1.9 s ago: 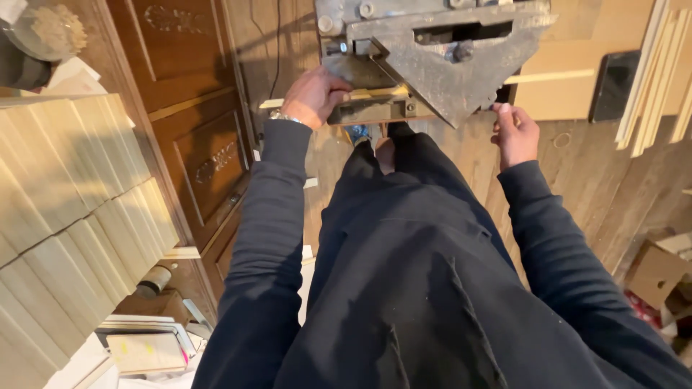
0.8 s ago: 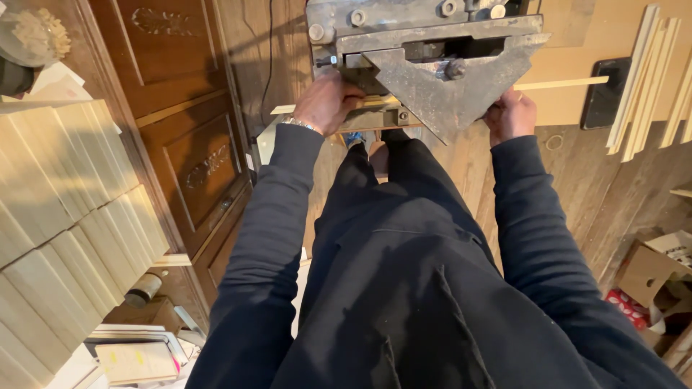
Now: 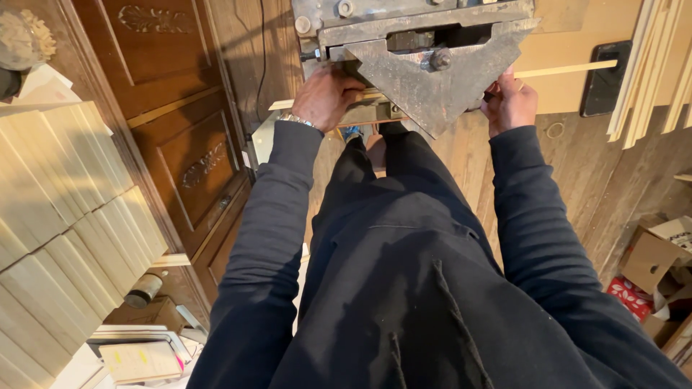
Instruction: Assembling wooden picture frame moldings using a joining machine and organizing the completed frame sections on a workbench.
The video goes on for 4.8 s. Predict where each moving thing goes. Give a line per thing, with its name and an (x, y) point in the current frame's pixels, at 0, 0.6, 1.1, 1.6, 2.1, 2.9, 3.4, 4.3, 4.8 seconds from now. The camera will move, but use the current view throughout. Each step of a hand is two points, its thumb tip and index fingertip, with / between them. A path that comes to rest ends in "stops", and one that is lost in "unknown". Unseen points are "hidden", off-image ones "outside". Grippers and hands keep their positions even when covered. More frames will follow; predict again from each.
right hand: (511, 65)/(497, 79) (514, 64)/(497, 79) (514, 64)/(497, 78) (517, 64)/(498, 79) (517, 86)/(515, 96) (468, 79)/(461, 66) (448, 83)/(445, 64) (440, 92)/(440, 71) (440, 90)/(440, 72)

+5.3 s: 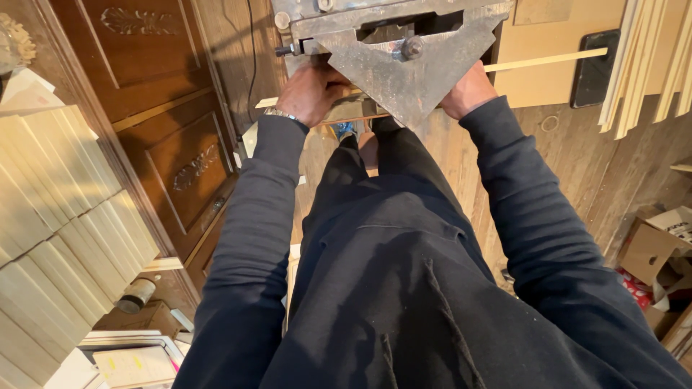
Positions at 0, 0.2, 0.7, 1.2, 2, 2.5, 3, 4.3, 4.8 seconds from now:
long thin wooden molding strip: (516, 64) (515, 65) (512, 65) (503, 71) (503, 67) (523, 61) (522, 65) (506, 64) (511, 70)
left hand: (345, 91)/(346, 82) (345, 90)/(346, 83) (346, 85)/(345, 80) (346, 89)/(344, 80) (345, 88)/(343, 79) (344, 93)/(342, 87) (337, 98)/(331, 84) (346, 87)/(343, 80) (345, 91)/(343, 84)
right hand: (424, 96)/(424, 65) (424, 91)/(426, 69) (423, 82)/(429, 52) (429, 91)/(430, 74) (429, 86)/(430, 70) (427, 89)/(429, 69) (423, 89)/(423, 76) (428, 86)/(424, 74) (427, 88)/(429, 78)

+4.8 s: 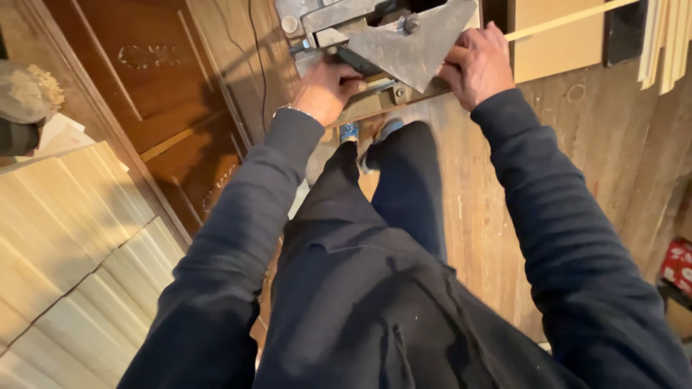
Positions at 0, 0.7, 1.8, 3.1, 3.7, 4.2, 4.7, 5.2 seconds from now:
long thin wooden molding strip: (535, 28) (530, 22) (529, 17) (524, 20) (522, 19) (523, 20) (521, 22) (516, 24)
left hand: (359, 83)/(355, 75) (359, 82)/(355, 72) (344, 87)/(360, 72) (346, 86)/(359, 71) (344, 88)/(339, 75) (349, 86)/(340, 78) (361, 80)/(352, 77) (363, 75)/(356, 72)
right hand: (443, 65)/(444, 54) (445, 59)/(441, 33) (440, 61)/(447, 35) (441, 59)/(445, 33) (439, 59)/(442, 35) (440, 57)/(442, 34) (443, 56)/(441, 36) (447, 64)/(438, 47)

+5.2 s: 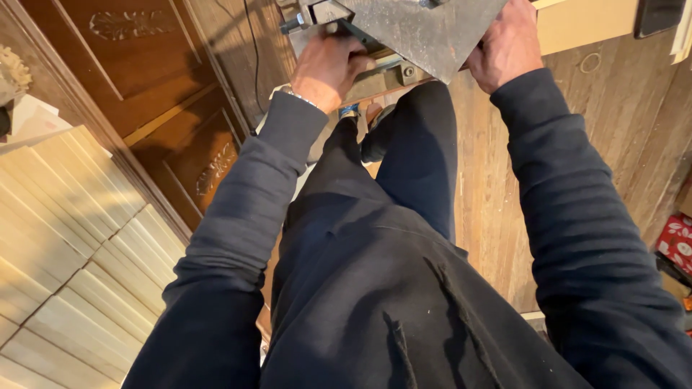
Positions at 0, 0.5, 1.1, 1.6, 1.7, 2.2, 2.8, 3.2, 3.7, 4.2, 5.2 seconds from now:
long thin wooden molding strip: (549, 2) (548, 4) (550, 6) outside outside (585, 8) (559, 18) (539, 26) (553, 9) outside hidden
bundle of short wooden molding pieces: hidden hidden (326, 76) (307, 89) (293, 114) (354, 154) (347, 162) (333, 172) (327, 178) (340, 187) (407, 193)
left hand: (370, 60)/(362, 56) (369, 60)/(360, 60) (326, 77)/(321, 71) (303, 87)/(301, 84) (292, 104)/(297, 101) (317, 136)/(339, 114) (307, 152)/(329, 124) (295, 161)/(318, 134) (291, 166)/(315, 144) (308, 169)/(329, 148) (385, 174)/(402, 164)
right hand: (465, 48)/(457, 28) (463, 47)/(456, 29) (465, 40)/(463, 21) (462, 41)/(466, 17) (463, 51)/(464, 25) (457, 56)/(461, 41) (457, 56)/(467, 27) (463, 50)/(479, 36) (510, 13)/outside outside outside

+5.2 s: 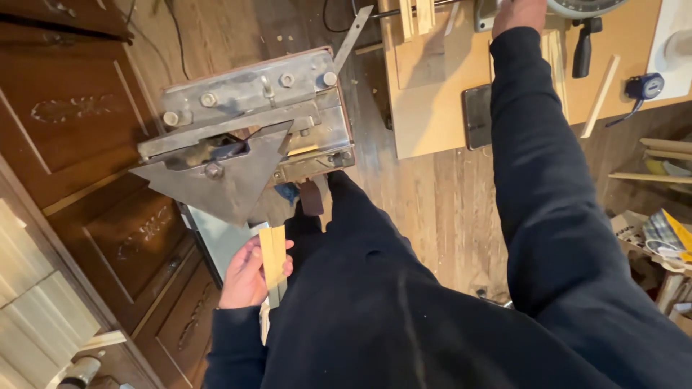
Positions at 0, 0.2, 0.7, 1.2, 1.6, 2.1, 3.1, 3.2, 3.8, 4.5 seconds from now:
bundle of short wooden molding pieces: (275, 263) (279, 259) (284, 262) (261, 270) (265, 289) (254, 269) (280, 267) (289, 259) (320, 292) outside
short wooden molding piece: hidden hidden hidden hidden hidden hidden (254, 252) (269, 272) (302, 250) (347, 221)
left hand: (254, 246)/(274, 237) (260, 241)/(279, 233) (268, 243)/(289, 234) (233, 252)/(256, 238) (234, 266)/(252, 252) (234, 272)/(250, 256) (262, 256)/(262, 247) (281, 274)/(280, 260) (316, 297)/(307, 288) (332, 257)/(327, 250)
right hand: outside (479, 22)/(483, 13) outside outside outside (260, 319)/(256, 289) (277, 239)/(271, 235) (287, 235)/(280, 231) (340, 283)/(329, 265) outside

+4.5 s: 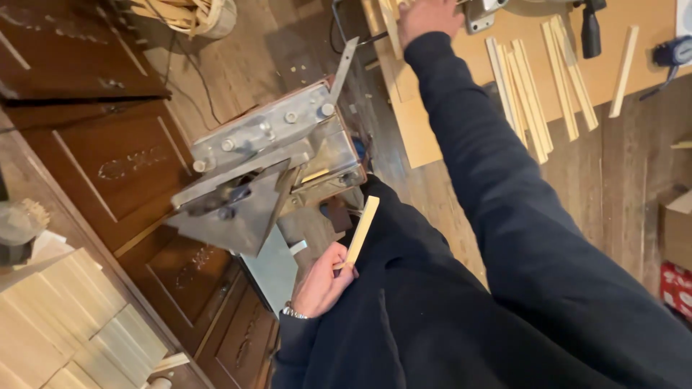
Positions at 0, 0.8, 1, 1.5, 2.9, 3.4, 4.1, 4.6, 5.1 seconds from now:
bundle of short wooden molding pieces: (391, 15) (407, 109) (412, 137) (422, 198) (456, 204) (466, 179) (464, 186) (419, 174) (420, 169)
short wooden molding piece: (361, 232) (362, 225) (362, 220) (369, 208) (449, 160) (459, 128) (455, 137) (424, 137) (428, 129)
short wooden molding piece: (624, 71) (624, 71) (624, 71) (624, 71) (626, 69) (571, 141) hidden hidden hidden
whitish molding strip: (501, 89) (501, 89) (501, 89) (501, 89) (501, 89) (501, 89) (505, 92) (507, 102) (443, 106)
left hand: (350, 267)/(345, 262) (355, 261)/(355, 256) (360, 260)/(362, 247) (383, 248)/(381, 221) (456, 184)/(462, 185) (479, 164)/(475, 159) (479, 172)/(471, 168) (426, 155)/(418, 147) (423, 152)/(426, 144)

